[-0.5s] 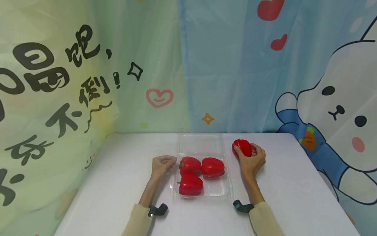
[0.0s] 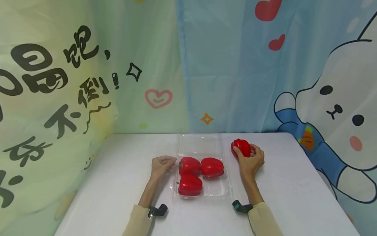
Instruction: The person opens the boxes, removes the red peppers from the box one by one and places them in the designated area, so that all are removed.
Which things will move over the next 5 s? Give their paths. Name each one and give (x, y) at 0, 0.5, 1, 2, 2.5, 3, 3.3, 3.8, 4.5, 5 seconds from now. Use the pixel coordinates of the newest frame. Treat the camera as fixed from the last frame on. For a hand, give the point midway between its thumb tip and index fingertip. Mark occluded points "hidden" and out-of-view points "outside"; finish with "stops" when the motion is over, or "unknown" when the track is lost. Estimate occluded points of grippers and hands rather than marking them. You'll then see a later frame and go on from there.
right hand: (247, 145) (247, 145) (247, 145) (250, 143) (241, 145) (234, 150) (229, 152) (223, 155) (219, 159) (218, 161)

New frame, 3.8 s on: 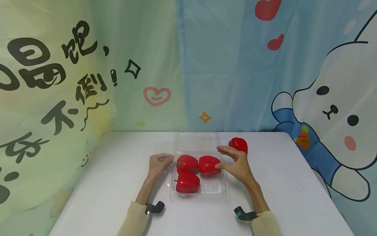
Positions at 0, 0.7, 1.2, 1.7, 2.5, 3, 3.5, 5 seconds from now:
right hand: (221, 154) (217, 157) (215, 159) (214, 160) (213, 162) (213, 161) stops

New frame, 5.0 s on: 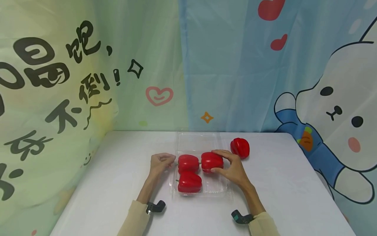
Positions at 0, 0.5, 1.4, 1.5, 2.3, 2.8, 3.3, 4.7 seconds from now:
red bell pepper: (212, 162) (213, 160) (217, 157) (218, 157) (223, 155) (226, 154) (231, 152) (244, 150)
right hand: (216, 158) (217, 157) (222, 154) (222, 154) (228, 152) (232, 151) (237, 150) (250, 148)

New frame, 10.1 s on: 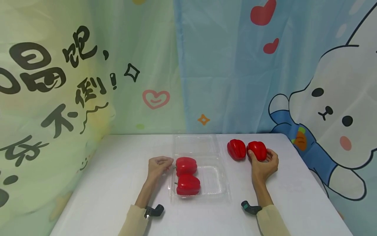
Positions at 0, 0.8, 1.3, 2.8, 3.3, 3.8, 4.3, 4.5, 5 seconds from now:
right hand: (263, 148) (264, 149) (263, 149) (262, 145) (251, 144) (235, 151) (227, 154) (224, 156) (217, 161)

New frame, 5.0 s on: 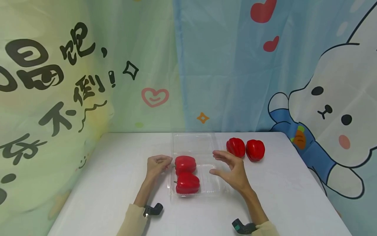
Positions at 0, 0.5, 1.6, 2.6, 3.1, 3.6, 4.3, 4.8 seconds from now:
right hand: (217, 160) (209, 164) (197, 173) (194, 179) stops

